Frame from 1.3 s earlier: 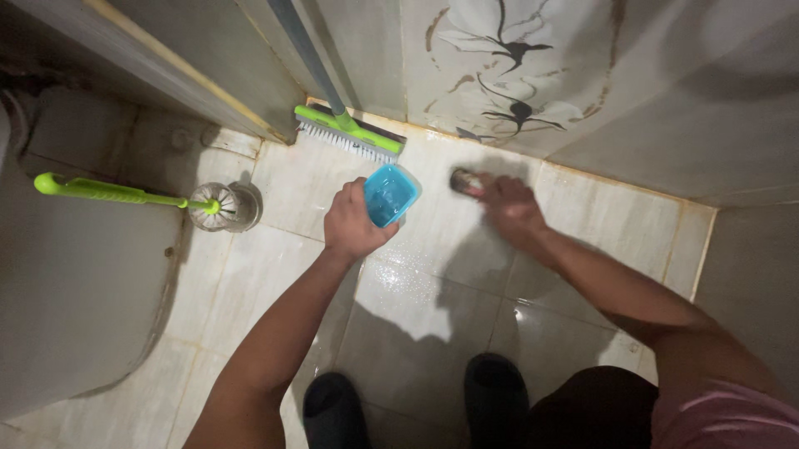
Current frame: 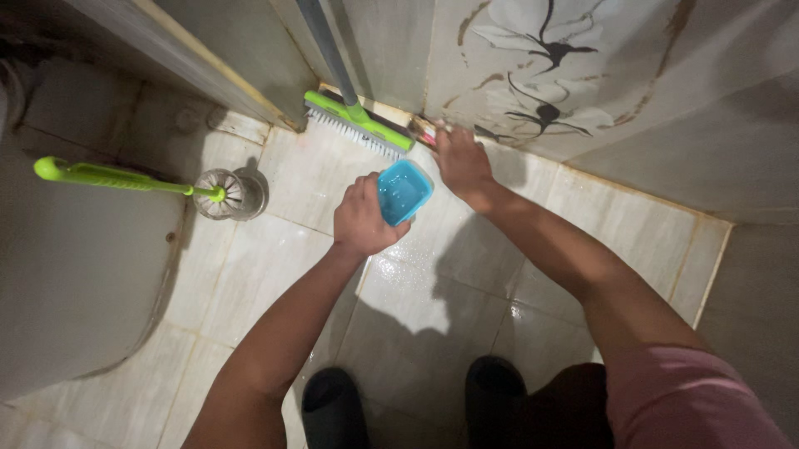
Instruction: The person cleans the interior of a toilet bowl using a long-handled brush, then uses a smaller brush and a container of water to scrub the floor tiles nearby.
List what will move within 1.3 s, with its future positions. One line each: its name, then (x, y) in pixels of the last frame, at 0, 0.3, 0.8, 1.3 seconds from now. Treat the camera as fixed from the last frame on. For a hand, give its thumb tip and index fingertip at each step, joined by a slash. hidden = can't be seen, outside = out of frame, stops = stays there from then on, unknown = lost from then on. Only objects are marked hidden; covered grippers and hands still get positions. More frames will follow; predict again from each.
small blue plastic container: (403, 192) (401, 191) (400, 195) (384, 218)
small hand scrub brush: (429, 133) (474, 157) (437, 141) (463, 165)
left hand: (405, 218)/(377, 175) (404, 218)/(374, 174) (403, 223)/(374, 180) (381, 251)/(361, 196)
right hand: (434, 157)/(442, 127) (480, 183)/(493, 153) (443, 168)/(451, 135) (469, 190)/(474, 162)

